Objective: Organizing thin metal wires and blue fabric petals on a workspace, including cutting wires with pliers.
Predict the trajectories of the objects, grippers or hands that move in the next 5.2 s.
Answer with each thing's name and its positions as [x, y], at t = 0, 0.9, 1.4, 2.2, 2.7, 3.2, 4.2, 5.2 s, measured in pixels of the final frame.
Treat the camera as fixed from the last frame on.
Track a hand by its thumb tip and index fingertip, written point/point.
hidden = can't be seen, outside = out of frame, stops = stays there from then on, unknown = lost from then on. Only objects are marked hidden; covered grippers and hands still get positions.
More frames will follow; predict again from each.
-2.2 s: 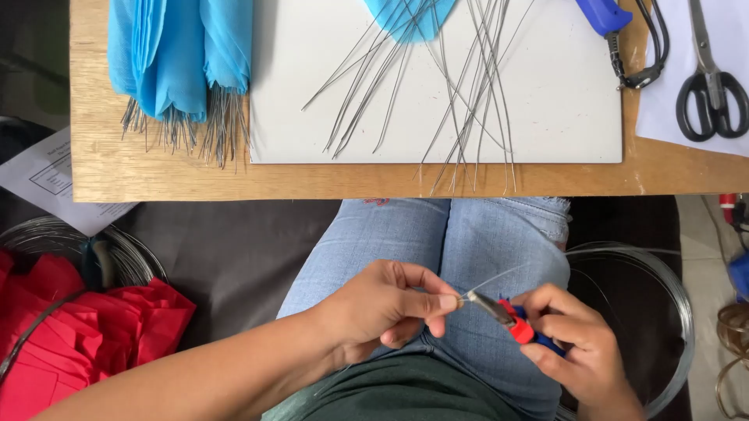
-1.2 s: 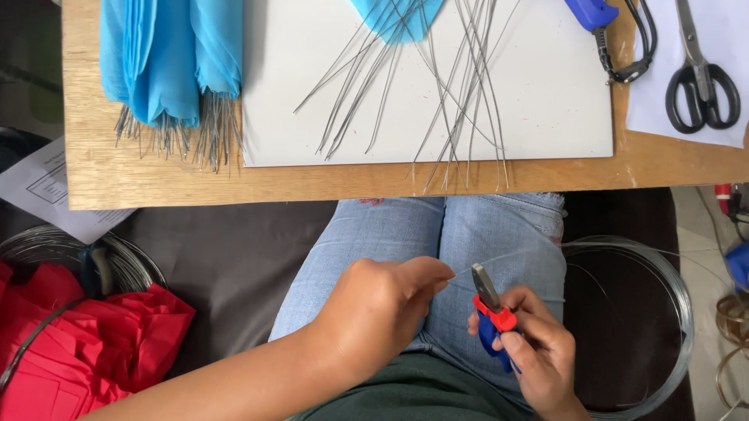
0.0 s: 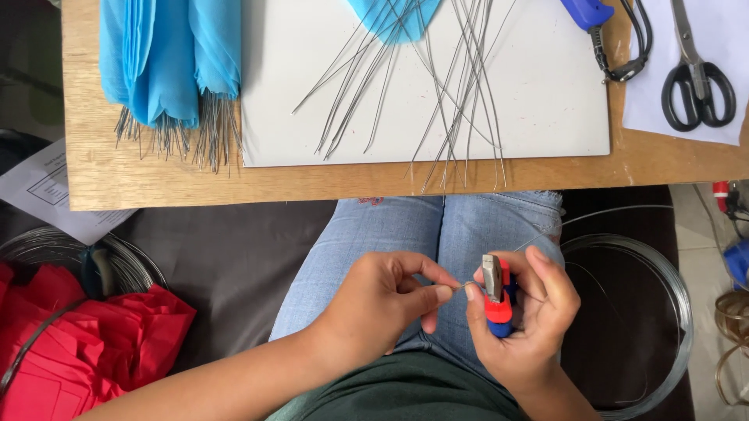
red and blue pliers: [497, 302] [555, 277] [565, 285] [482, 295] [482, 287] [494, 291] [491, 288] [470, 282]
single thin metal wire: [515, 250] [525, 262] [532, 268] [503, 234] [509, 252] [518, 261] [516, 256] [517, 249]
left hand: [449, 290]/[456, 295] [459, 298]/[467, 302] [461, 283]/[471, 290] [445, 256]/[455, 258] [459, 267]/[464, 271] [470, 276]/[474, 280] [467, 275]/[469, 286] [420, 318]/[427, 323]
right hand: [469, 290]/[532, 256] [507, 301]/[534, 304] [516, 307]/[540, 311] [470, 308]/[463, 322] [469, 297]/[460, 302] [471, 290]/[469, 271] [460, 290]/[457, 272] [441, 280]/[446, 295]

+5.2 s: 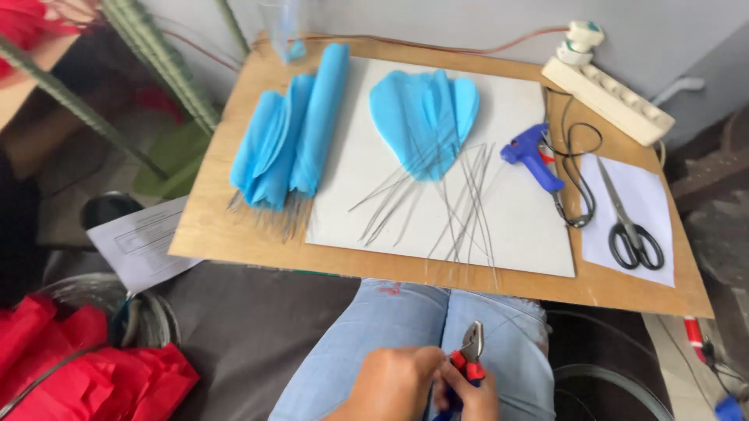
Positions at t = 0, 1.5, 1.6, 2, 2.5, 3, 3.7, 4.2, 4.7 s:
single thin metal wire: [503, 324] hidden hidden hidden [512, 196] hidden hidden hidden hidden
bundle of cut metal wires: [435, 205] [435, 205] [435, 205] [435, 205] [435, 205] [454, 196] [507, 220] [557, 264] [559, 188]

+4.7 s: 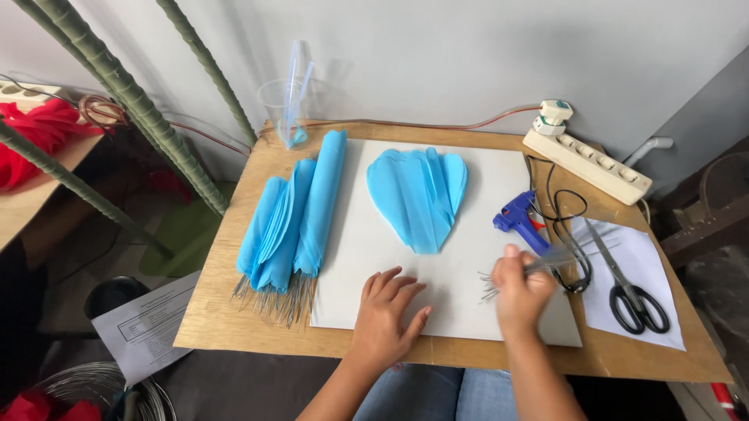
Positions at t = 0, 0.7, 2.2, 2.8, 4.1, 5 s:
bundle of cut metal wires: [550, 260] [545, 233] [388, 290] [377, 337] [428, 332] [426, 320]
left hand: [429, 308]/[423, 284] [423, 300]/[421, 281] [394, 287]/[399, 317] [374, 272]/[370, 318] [438, 329]/[450, 328] [440, 339]/[447, 340]
right hand: [515, 252]/[514, 281] [484, 259]/[494, 294] [412, 364]/[411, 396] [416, 405]/[414, 404] [443, 387]/[438, 413] [445, 388]/[440, 418]

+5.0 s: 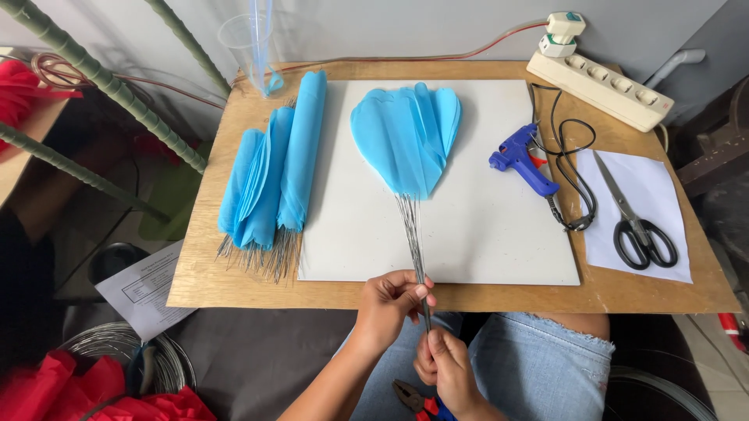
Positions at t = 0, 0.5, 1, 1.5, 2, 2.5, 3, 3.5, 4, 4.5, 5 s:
bundle of cut metal wires: [418, 267] [414, 258] [449, 235] [451, 229] [443, 249] [423, 238] [422, 238] [398, 235] [405, 231] [418, 230] [415, 230]
left hand: [426, 285]/[433, 285] [416, 281]/[420, 297] [433, 274]/[442, 284] [432, 284]/[438, 301] [433, 282]/[438, 287] [423, 272]/[426, 273] [422, 271]/[424, 272] [398, 262]/[401, 266] [407, 261]/[410, 264] [418, 259]/[421, 258] [417, 260]/[418, 262]
right hand: [434, 332]/[430, 359] [454, 304]/[441, 308] [459, 210]/[447, 234] [454, 225]/[441, 228] [435, 251]/[436, 252] [429, 259]/[429, 261] [432, 254]/[436, 258] [479, 225]/[481, 229] [453, 215]/[463, 206] [422, 250]/[421, 254] [425, 249]/[422, 255]

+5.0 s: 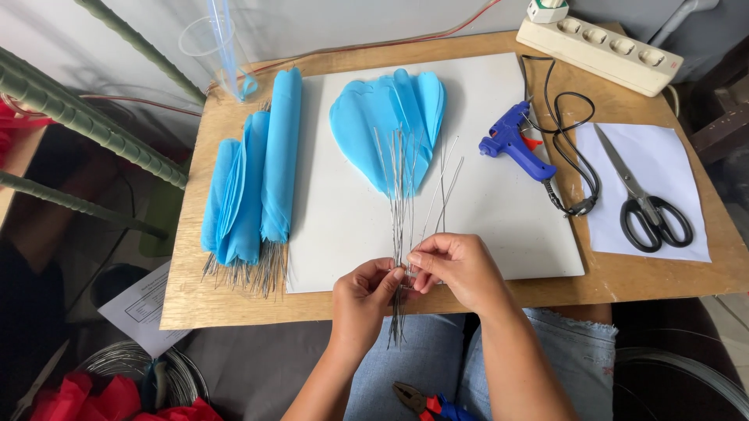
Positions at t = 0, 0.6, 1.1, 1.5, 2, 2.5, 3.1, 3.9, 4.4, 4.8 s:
bundle of cut metal wires: [398, 237] [375, 238] [402, 241] [393, 237] [395, 238] [405, 242] [391, 239] [403, 241] [392, 242] [408, 242]
left hand: [402, 271]/[404, 271] [382, 269]/[384, 268] [403, 279]/[413, 274] [395, 272]/[400, 274] [396, 276]/[403, 275] [405, 276]/[413, 275] [393, 270]/[398, 270] [403, 277]/[408, 275] [391, 279]/[396, 277] [403, 282]/[411, 279]
right hand: [410, 258]/[408, 263] [431, 240]/[431, 248] [404, 267]/[405, 266] [415, 257]/[412, 262] [432, 241]/[443, 227] [411, 261]/[413, 269] [419, 255]/[418, 262] [413, 251]/[414, 264] [437, 233]/[439, 239] [409, 262]/[413, 262]

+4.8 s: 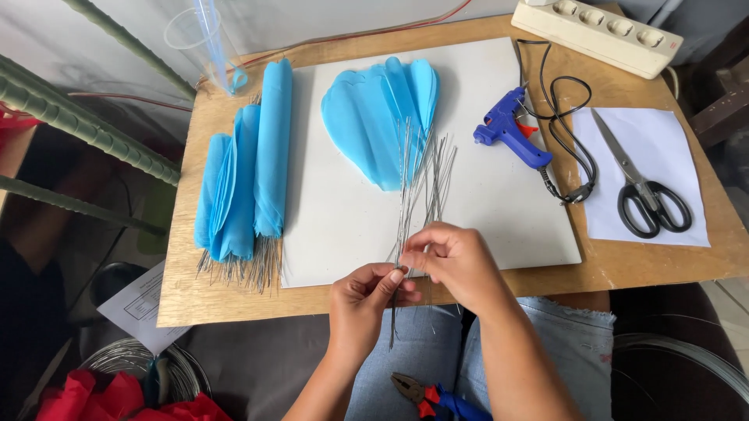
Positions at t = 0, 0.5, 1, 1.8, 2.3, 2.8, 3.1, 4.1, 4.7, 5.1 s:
bundle of cut metal wires: [401, 234] [400, 232] [393, 230] [381, 229] [368, 229] [405, 237] [409, 241] [406, 240] [406, 241] [411, 246]
left hand: [397, 274]/[405, 271] [395, 271]/[404, 266] [393, 267]/[401, 265] [377, 272]/[383, 266] [371, 265]/[377, 263] [400, 281]/[403, 279] [401, 281]/[403, 280] [402, 277]/[402, 276] stops
right hand: [402, 254]/[406, 254] [403, 256]/[406, 258] [407, 252]/[410, 256] [414, 239]/[423, 236] [424, 234]/[428, 247] [401, 267]/[403, 264] [398, 271]/[401, 274] [400, 266]/[402, 270] stops

